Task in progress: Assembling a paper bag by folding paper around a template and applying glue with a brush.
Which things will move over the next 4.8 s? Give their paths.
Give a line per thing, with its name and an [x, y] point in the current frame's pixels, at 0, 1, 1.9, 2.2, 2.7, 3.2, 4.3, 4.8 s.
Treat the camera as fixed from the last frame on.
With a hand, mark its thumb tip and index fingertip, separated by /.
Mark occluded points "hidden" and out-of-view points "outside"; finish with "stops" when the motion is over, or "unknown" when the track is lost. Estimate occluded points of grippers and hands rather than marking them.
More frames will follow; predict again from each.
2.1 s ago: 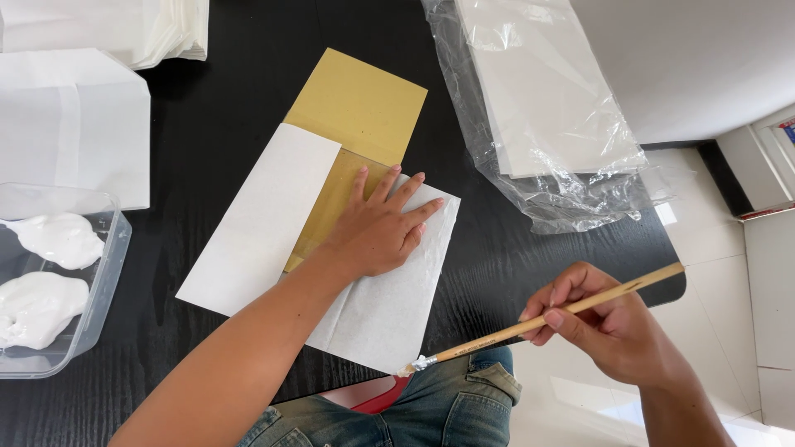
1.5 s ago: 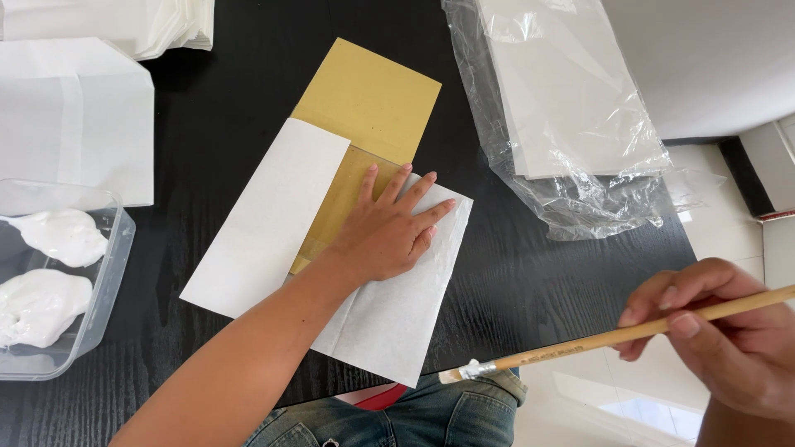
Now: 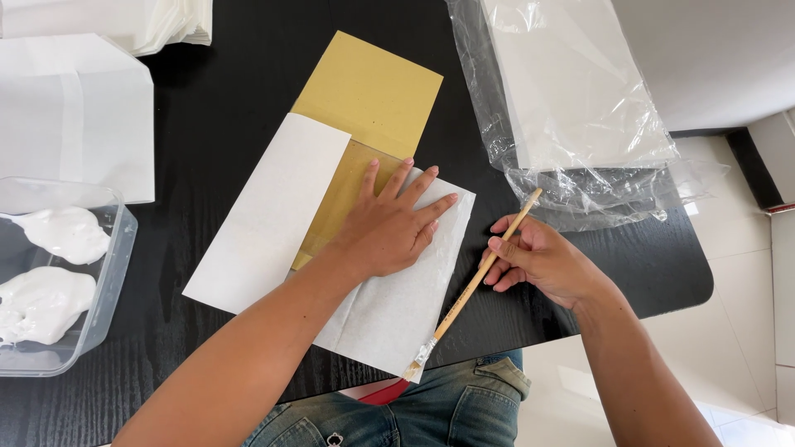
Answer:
wooden glue brush: [475, 283] [470, 281] [473, 286] [504, 293] [534, 260] [614, 269] [439, 195] [53, 163]
right hand: [491, 238]/[492, 234] [486, 239]/[493, 239] [482, 236]/[490, 236] [525, 242]/[533, 237] [539, 240]/[560, 235] [608, 244]/[633, 249] [486, 181]/[512, 159] [46, 169]/[58, 148]

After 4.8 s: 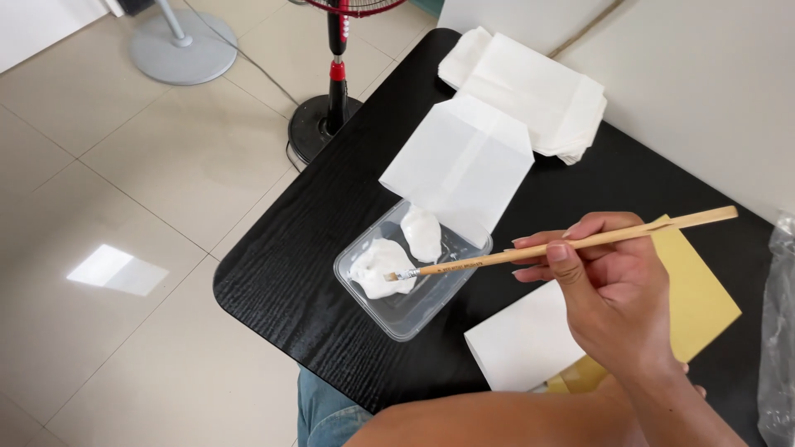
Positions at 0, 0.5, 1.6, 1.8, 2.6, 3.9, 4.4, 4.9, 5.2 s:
wooden glue brush: [562, 246] [512, 234] [502, 229] [498, 231] [541, 244] outside outside outside outside
right hand: [556, 247]/[574, 241] [525, 222]/[538, 222] [507, 222]/[520, 219] [511, 219]/[522, 220] [586, 230]/[594, 231] outside outside outside outside

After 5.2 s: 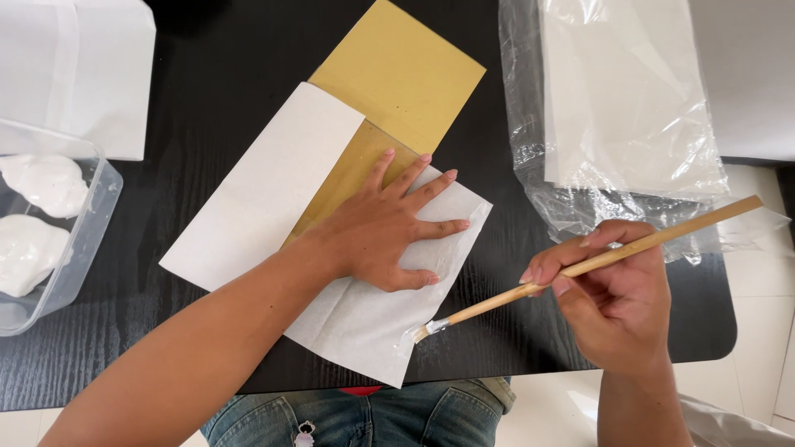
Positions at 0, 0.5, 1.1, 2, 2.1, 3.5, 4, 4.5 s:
wooden glue brush: [588, 266] [624, 396] [475, 443] outside outside outside outside outside
left hand: [439, 280]/[469, 226] [443, 265]/[467, 223] [445, 246]/[471, 225] stops
right hand: [560, 273]/[589, 254] [645, 412]/[627, 418] outside outside outside outside outside outside

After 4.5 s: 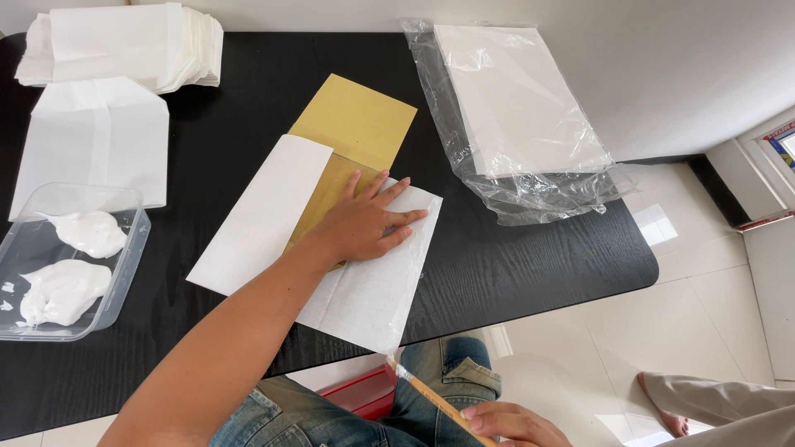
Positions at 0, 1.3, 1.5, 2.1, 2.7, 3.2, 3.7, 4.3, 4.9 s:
wooden glue brush: [484, 438] [550, 387] [536, 359] [596, 254] [561, 155] [563, 149] [563, 152] [555, 168] [530, 260]
left hand: [410, 230]/[427, 215] [411, 229]/[426, 214] [409, 229]/[426, 214] [413, 230]/[426, 203] stops
right hand: outside/[492, 441] [568, 375]/[573, 379] [548, 351]/[551, 353] [588, 245]/[606, 246] [539, 152]/[551, 154] [541, 145]/[554, 147] [539, 148]/[553, 151] [531, 164]/[546, 169] [504, 247]/[521, 246]

